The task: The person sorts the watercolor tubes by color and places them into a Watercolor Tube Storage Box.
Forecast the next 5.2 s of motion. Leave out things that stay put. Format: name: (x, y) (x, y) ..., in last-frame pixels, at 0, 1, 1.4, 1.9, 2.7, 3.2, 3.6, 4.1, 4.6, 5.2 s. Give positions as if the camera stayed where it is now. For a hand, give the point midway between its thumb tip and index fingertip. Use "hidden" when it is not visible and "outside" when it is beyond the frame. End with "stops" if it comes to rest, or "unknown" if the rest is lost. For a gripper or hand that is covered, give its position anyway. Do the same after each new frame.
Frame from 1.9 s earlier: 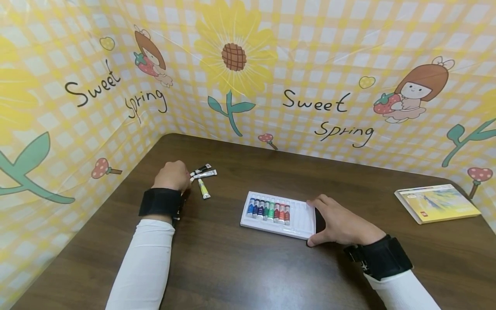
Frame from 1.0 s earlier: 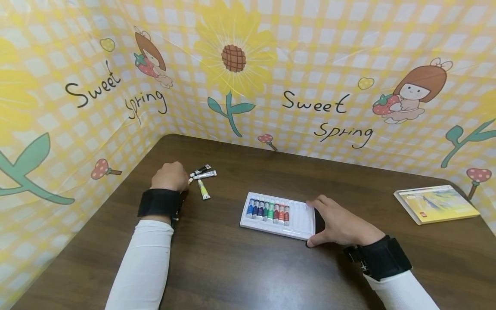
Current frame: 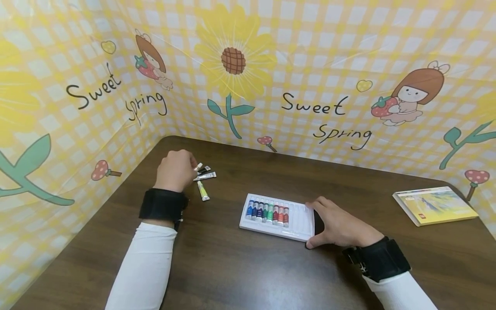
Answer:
ochre watercolor tube: (198, 168) (265, 189) hidden hidden hidden hidden hidden hidden hidden (291, 216)
left hand: (188, 169) (255, 191) (277, 203) (293, 204) (291, 203) (288, 206) (288, 211) (288, 213) (289, 214) (286, 204)

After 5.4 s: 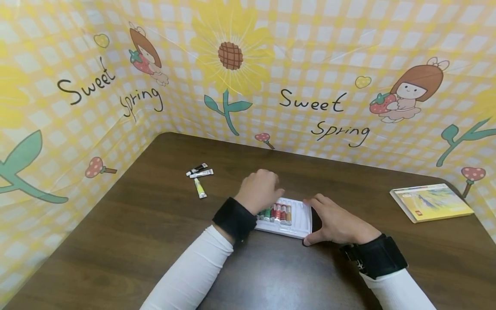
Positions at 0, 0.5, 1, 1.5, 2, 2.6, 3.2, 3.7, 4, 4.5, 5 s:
yellow watercolor tube: (199, 188) hidden hidden hidden hidden hidden hidden hidden (215, 181) (225, 176) (230, 175)
left hand: (270, 191) (206, 178) (191, 181) (190, 179) (190, 178) (189, 177) (191, 178) (195, 178) (204, 178) (214, 175) (222, 173)

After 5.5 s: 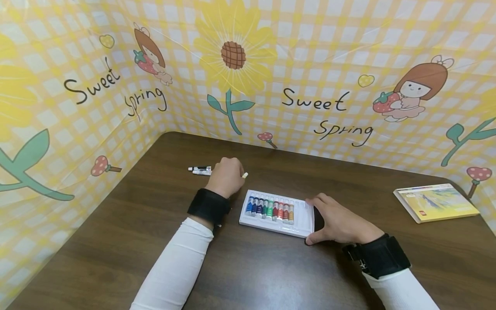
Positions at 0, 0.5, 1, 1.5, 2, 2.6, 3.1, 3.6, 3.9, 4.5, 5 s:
yellow watercolor tube: (243, 177) (264, 186) (281, 198) (304, 204) (307, 204) hidden hidden hidden hidden hidden hidden
left hand: (235, 177) (256, 186) (273, 198) (292, 207) (296, 208) (298, 205) (297, 204) (295, 202) (294, 201) (292, 204) (292, 206)

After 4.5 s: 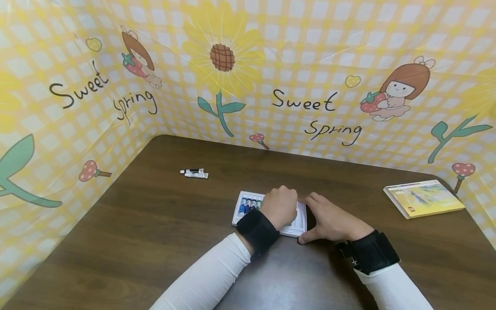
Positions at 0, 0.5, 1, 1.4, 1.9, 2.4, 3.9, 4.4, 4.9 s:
white watercolor tube: (197, 175) (197, 175) (197, 175) (197, 175) (197, 175) (197, 175) (202, 176) (198, 178) (191, 184)
left hand: (284, 204) (284, 206) (284, 207) (284, 207) (277, 198) (238, 168) (187, 172) (189, 169) (184, 172)

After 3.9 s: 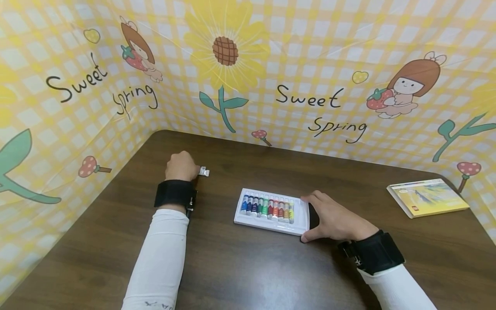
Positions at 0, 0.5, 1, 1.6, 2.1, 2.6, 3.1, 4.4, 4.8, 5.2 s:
white watercolor tube: (204, 173) (199, 175) (192, 181) (190, 174) (190, 169) (210, 164) (232, 167) (304, 202) (307, 200) hidden
left hand: (188, 168) (190, 166) (185, 169) (181, 172) (179, 169) (198, 167) (220, 170) (289, 206) (294, 207) (298, 205)

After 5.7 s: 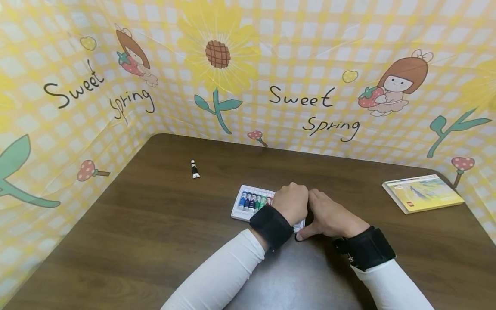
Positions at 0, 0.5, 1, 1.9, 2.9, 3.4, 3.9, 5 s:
left hand: (294, 201) (292, 200) (287, 199) (289, 208) (286, 206) (256, 168) (194, 160) (185, 172)

